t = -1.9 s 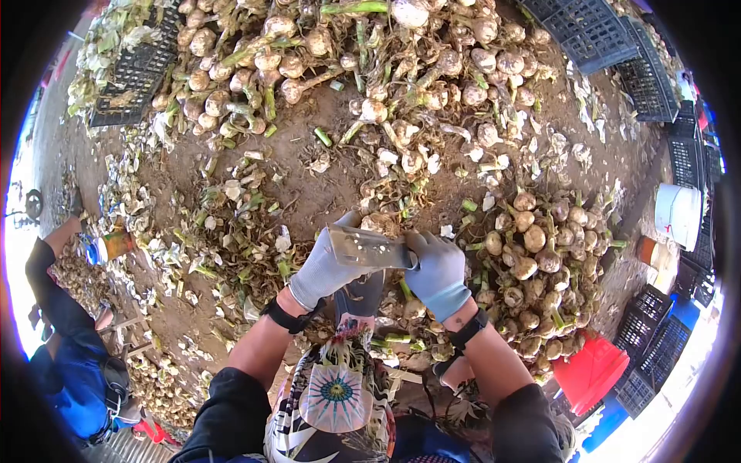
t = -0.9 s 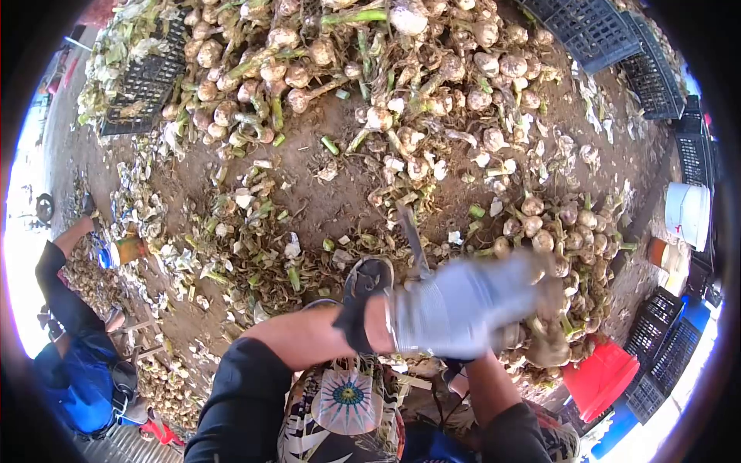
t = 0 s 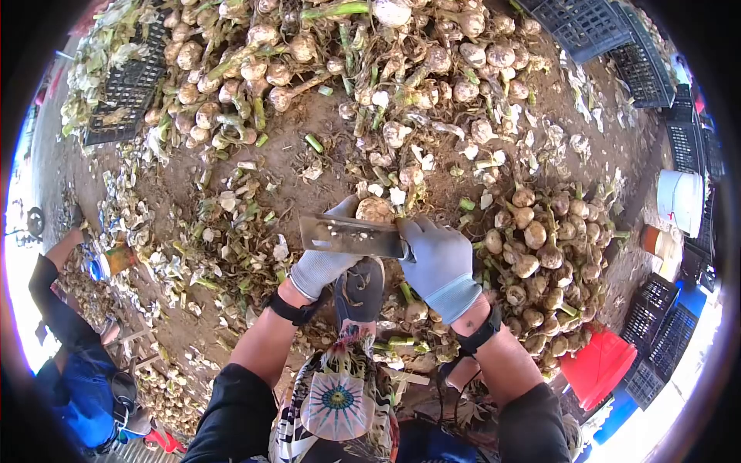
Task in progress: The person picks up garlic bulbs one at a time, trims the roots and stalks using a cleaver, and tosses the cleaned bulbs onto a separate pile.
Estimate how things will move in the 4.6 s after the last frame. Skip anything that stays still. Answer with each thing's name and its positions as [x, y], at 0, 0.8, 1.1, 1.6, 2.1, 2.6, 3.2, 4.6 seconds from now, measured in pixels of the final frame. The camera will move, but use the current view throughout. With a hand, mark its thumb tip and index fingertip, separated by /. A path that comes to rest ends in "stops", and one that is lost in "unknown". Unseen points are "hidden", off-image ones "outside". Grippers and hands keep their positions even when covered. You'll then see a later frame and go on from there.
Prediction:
cleaver: [353, 237] [445, 233] [444, 220] [442, 193] [372, 239] [385, 248] [410, 226] [383, 239]
garlic bulb: [374, 213] [397, 250] [491, 207] hidden hidden hidden hidden hidden
small garlic bulb: [411, 176] [411, 176] [405, 194] [398, 213] [393, 219] [391, 236] [397, 256] hidden
garlic bulb: [395, 134] [395, 134] [395, 134] [395, 134] [395, 134] [395, 134] [395, 134] [398, 217]
left hand: [376, 242]/[364, 193] [403, 279]/[425, 271] [485, 212]/[485, 183] [386, 228]/[398, 197] [391, 233]/[392, 210] [382, 251]/[385, 233] [388, 271]/[398, 264] [393, 240]/[387, 210]
right hand: [402, 244]/[406, 231] [438, 250]/[436, 244] [444, 255]/[440, 253] [415, 235]/[417, 217] [420, 249]/[419, 234] [417, 263]/[414, 250] [423, 257]/[423, 246] [430, 253]/[428, 233]

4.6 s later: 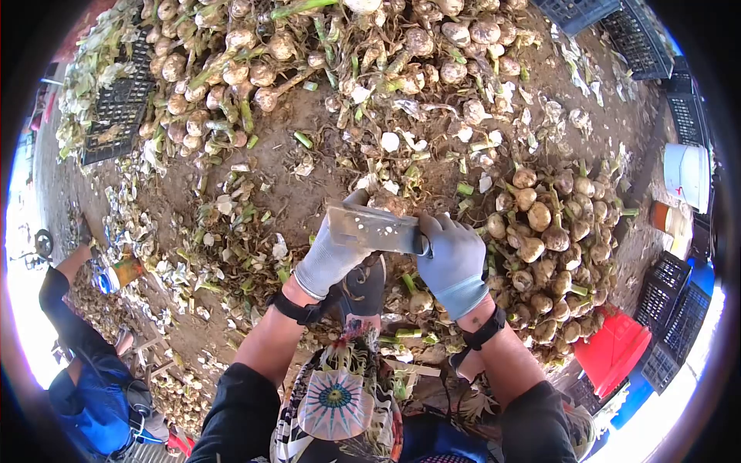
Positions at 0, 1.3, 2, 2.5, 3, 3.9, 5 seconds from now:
cleaver: [375, 230] [414, 206] [459, 174] [473, 172] [351, 238] [402, 211] [339, 226]
dirty garlic bulb: hidden hidden [356, 159] [367, 163] [366, 208] [375, 241] hidden
small garlic bulb with green stalk: hidden hidden [326, 170] [310, 157] [310, 157] [310, 157] [351, 204]
left hand: [382, 231]/[375, 200] [490, 275]/[508, 245] [323, 181]/[308, 153] [370, 184]/[363, 160] [355, 227]/[362, 201] [370, 271]/[381, 266] [357, 226]/[350, 196]
right hand: [425, 242]/[422, 222] [416, 242]/[411, 244] [433, 218]/[432, 213] [424, 210]/[425, 199] [409, 240]/[401, 222] [423, 247]/[423, 237] [391, 237]/[391, 222]

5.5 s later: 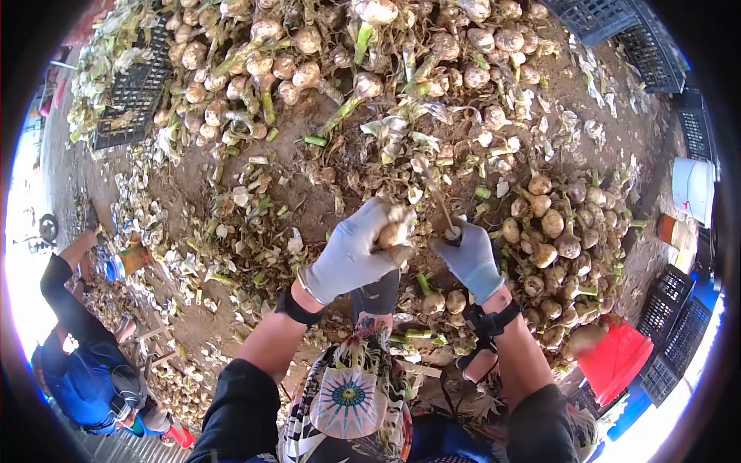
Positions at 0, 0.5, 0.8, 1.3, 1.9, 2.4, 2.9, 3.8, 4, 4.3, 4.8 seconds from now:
cleaver: [438, 199] [411, 209] [469, 172] [422, 153] [377, 226] [392, 197] [461, 234] [493, 149] [393, 212] [391, 217] [402, 198]
small garlic bulb with green stalk: [393, 231] [545, 199] hidden hidden hidden hidden hidden hidden hidden hidden hidden
garlic bulb with long stalk: [368, 84] [368, 84] [367, 89] [386, 174] [387, 198] [390, 223] hidden hidden hidden hidden hidden
round brownish garlic bulb: hidden hidden hidden hidden hidden hidden hidden [413, 185] [410, 192] [409, 197] [399, 229]
left hand: [401, 254]/[402, 222] [498, 233]/[510, 201] [363, 117]/[343, 103] [403, 195]/[400, 166] [383, 235]/[371, 182] [388, 261]/[402, 245] [506, 160]/[520, 125] [430, 207]/[423, 164] [412, 221]/[399, 180] [408, 235]/[402, 189] [399, 261]/[410, 250]
right hand: [436, 241]/[438, 227] [432, 258]/[426, 249] [442, 216]/[441, 211] [408, 197]/[410, 174] [428, 231]/[422, 215] [425, 230]/[422, 215] [438, 249]/[440, 246] [440, 198]/[441, 179] [440, 228]/[440, 211] [439, 228]/[439, 214] [443, 228]/[443, 218]

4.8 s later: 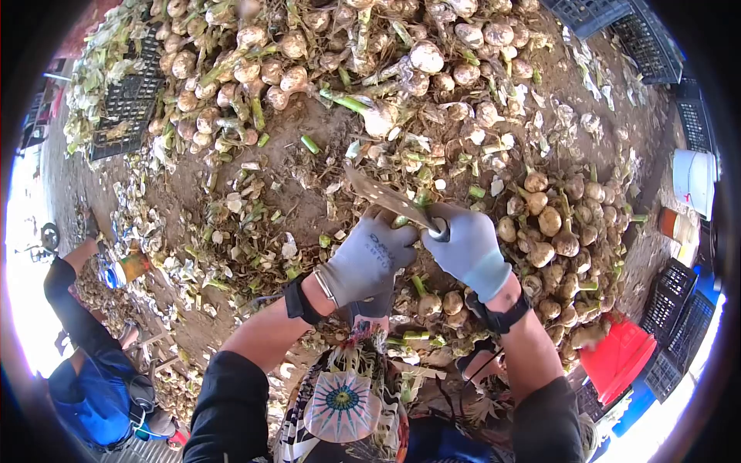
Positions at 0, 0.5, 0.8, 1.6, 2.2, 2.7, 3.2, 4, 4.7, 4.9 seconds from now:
cleaver: [391, 200] [477, 196] [491, 143] [363, 228] [425, 197] [436, 240] [538, 205] [450, 158] [367, 240] [409, 208]
round brownish garlic bulb: [391, 231] [576, 300] hidden hidden hidden hidden hidden hidden hidden hidden
large white garlic bulb with green stalk: [381, 119] [394, 145] [402, 163] [385, 199] [387, 234] [423, 209] hidden hidden hidden hidden
garlic bulb with dry stalk: [486, 113] [486, 113] [486, 113] [486, 113] [486, 113] [486, 113] [458, 140] [384, 212] [380, 220] [381, 239]
left hand: [390, 264]/[401, 253] [416, 156]/[418, 118] [404, 195]/[396, 144] [386, 241]/[372, 184] [400, 261]/[402, 214] [429, 238]/[450, 224] [471, 132]/[485, 127] [404, 234]/[396, 194] [386, 256]/[375, 218] [395, 265]/[386, 224]
right hand: [434, 231]/[433, 220] [447, 238]/[448, 231] [434, 178]/[433, 168] [422, 236]/[420, 223] [426, 233]/[428, 218] [436, 255]/[437, 250] [496, 227]/[496, 225] [407, 218]/[406, 207] [414, 259]/[413, 241] [433, 246]/[436, 237]

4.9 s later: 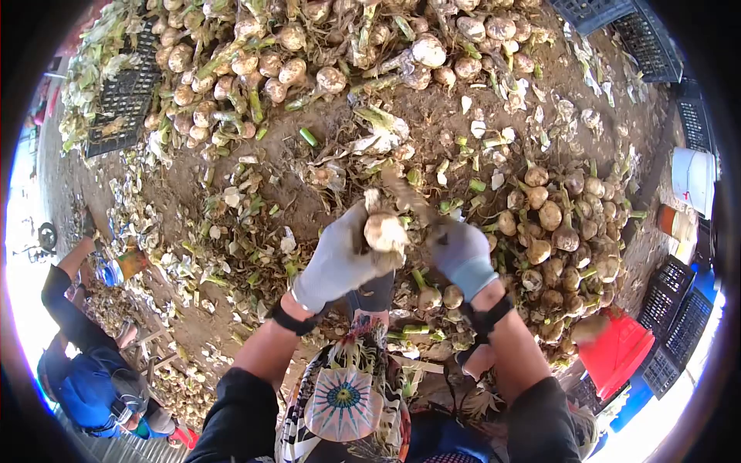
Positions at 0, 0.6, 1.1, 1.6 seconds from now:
cleaver: [410, 201] [431, 222] [403, 201] hidden
garlic bulb with dry stalk: [383, 233] [404, 237] hidden hidden
small tan garlic bulb: hidden hidden [356, 197] [418, 214]
left hand: [397, 259]/[388, 217] [407, 253]/[415, 253] [338, 157]/[348, 175] [444, 238]/[437, 229]
right hand: [434, 240]/[437, 231] [436, 253]/[443, 246] [405, 242]/[411, 237] [398, 235]/[405, 235]

